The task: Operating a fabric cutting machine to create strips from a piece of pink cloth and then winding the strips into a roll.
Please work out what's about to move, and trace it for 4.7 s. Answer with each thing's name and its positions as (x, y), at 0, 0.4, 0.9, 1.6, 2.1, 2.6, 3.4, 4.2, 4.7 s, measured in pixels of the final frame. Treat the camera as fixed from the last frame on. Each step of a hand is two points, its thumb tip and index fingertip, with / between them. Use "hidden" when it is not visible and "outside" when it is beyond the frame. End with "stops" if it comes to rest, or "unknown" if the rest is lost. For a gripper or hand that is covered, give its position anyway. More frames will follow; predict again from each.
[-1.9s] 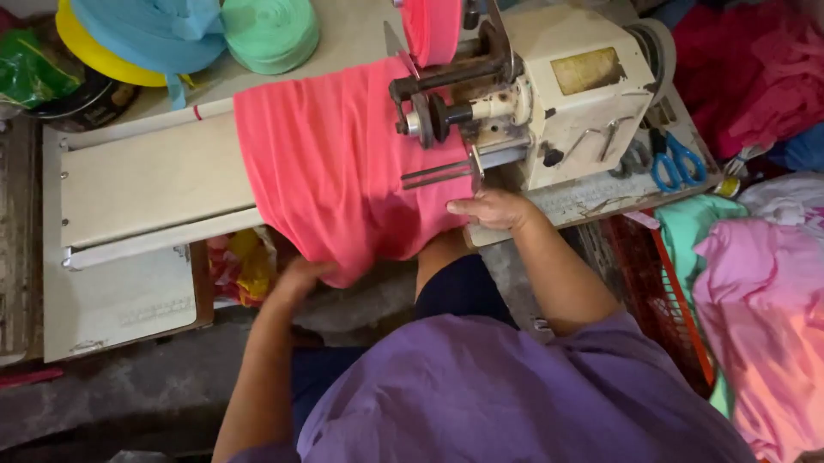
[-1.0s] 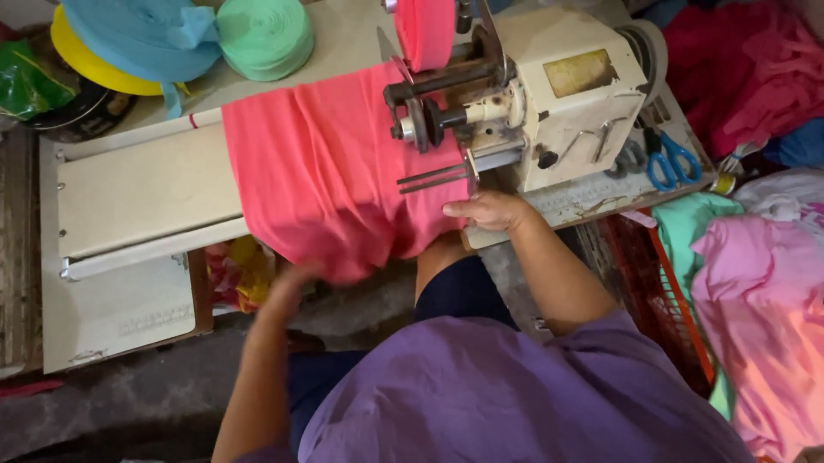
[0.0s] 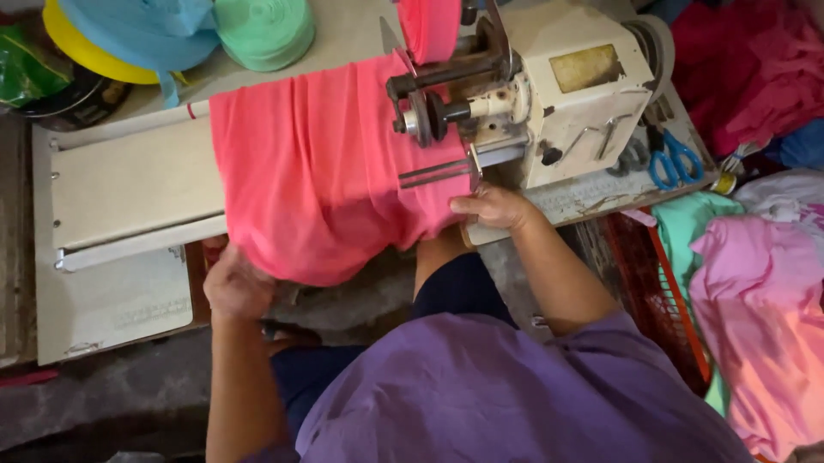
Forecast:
left hand: (259, 250)/(269, 239) (261, 264)/(272, 260) (304, 263)/(312, 251) (309, 262)/(308, 247) (312, 282)/(309, 265) (298, 268)/(296, 271) (306, 258)/(303, 242) (313, 246)/(310, 234) (335, 265)/(321, 250)

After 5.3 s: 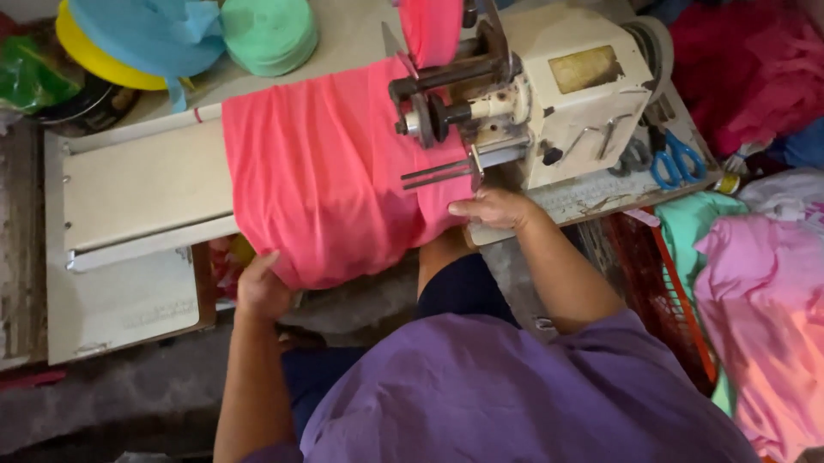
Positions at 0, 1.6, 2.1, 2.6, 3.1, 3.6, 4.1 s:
left hand: (297, 253)/(298, 266) (337, 269)/(329, 255) (325, 271)/(318, 257) (337, 260)/(330, 245) (329, 261)/(327, 250) (328, 258)/(317, 243) (302, 253)/(299, 248)

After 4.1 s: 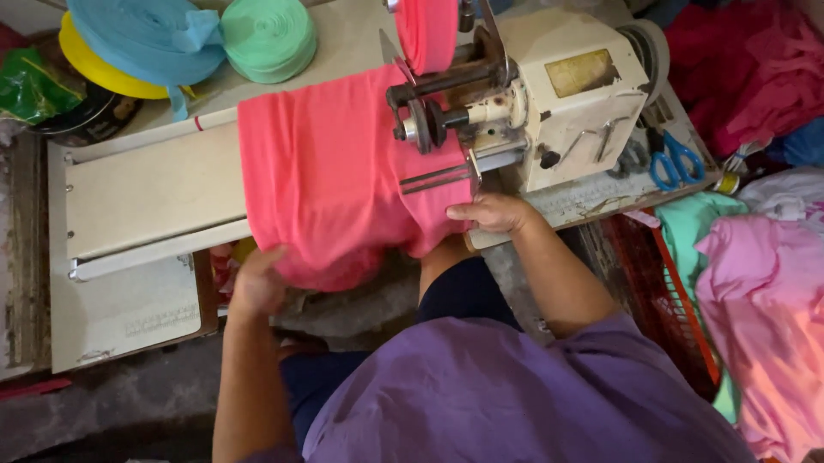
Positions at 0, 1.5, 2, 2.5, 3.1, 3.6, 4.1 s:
left hand: (300, 256)/(296, 252) (314, 256)/(308, 239) (334, 269)/(321, 249) (317, 253)/(314, 238) (321, 272)/(310, 258) (316, 279)/(315, 259) (311, 265)/(316, 249)

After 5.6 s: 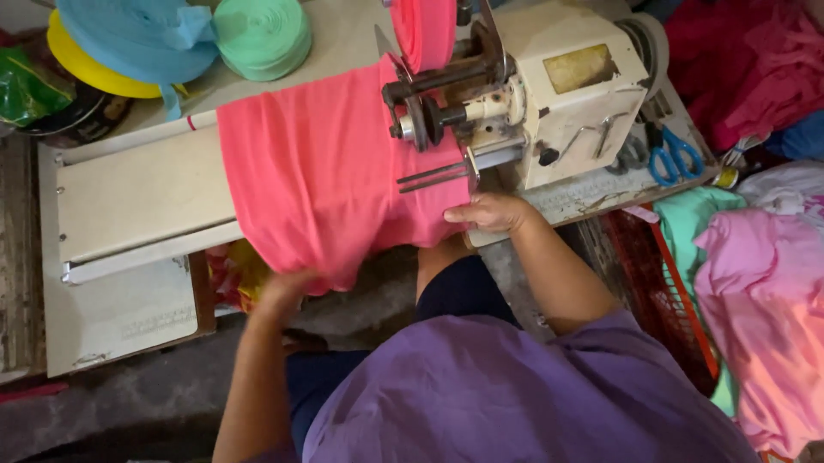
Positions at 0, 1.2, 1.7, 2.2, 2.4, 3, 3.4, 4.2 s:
left hand: (305, 266)/(298, 262) (309, 263)/(303, 257) (303, 258)/(293, 236) (313, 263)/(306, 248) (289, 258)/(291, 258) (322, 281)/(315, 263) (290, 271)/(283, 260) (285, 259)/(289, 247)

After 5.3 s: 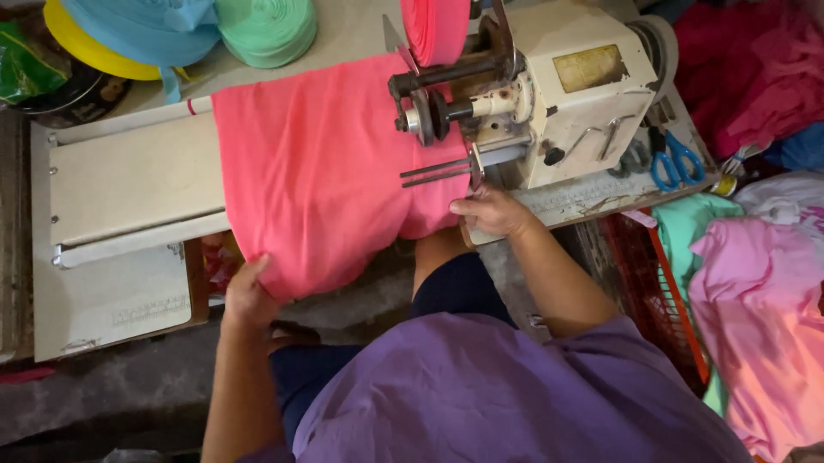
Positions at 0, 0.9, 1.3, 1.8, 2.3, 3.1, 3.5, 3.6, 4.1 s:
left hand: (289, 263)/(288, 258) (323, 283)/(303, 263) (251, 262)/(254, 259) (288, 273)/(297, 255) (263, 265)/(262, 263) (249, 253)/(256, 222) (292, 269)/(289, 260) (278, 261)/(278, 250) (276, 265)/(273, 242)

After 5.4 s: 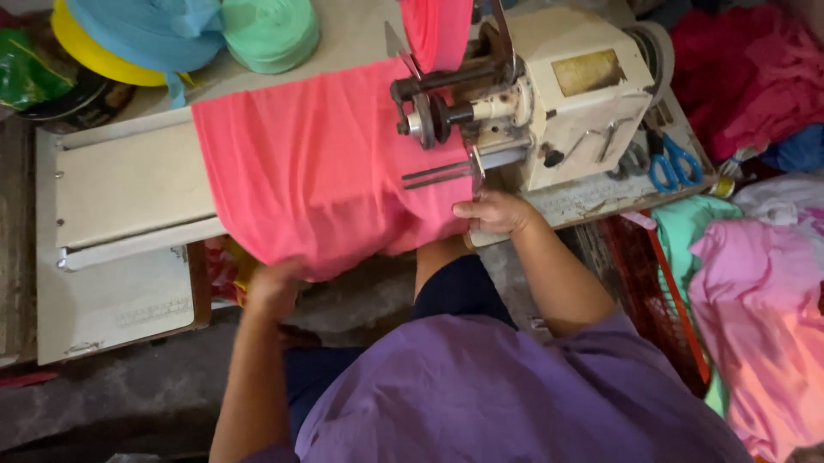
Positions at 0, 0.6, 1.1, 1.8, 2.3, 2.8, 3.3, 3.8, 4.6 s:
left hand: (305, 259)/(305, 259) (289, 262)/(289, 255) (303, 260)/(299, 256) (292, 292)/(295, 277) (284, 274)/(276, 257) (276, 265)/(271, 239) (310, 282)/(302, 270) (271, 258)/(266, 246) (277, 270)/(272, 251)

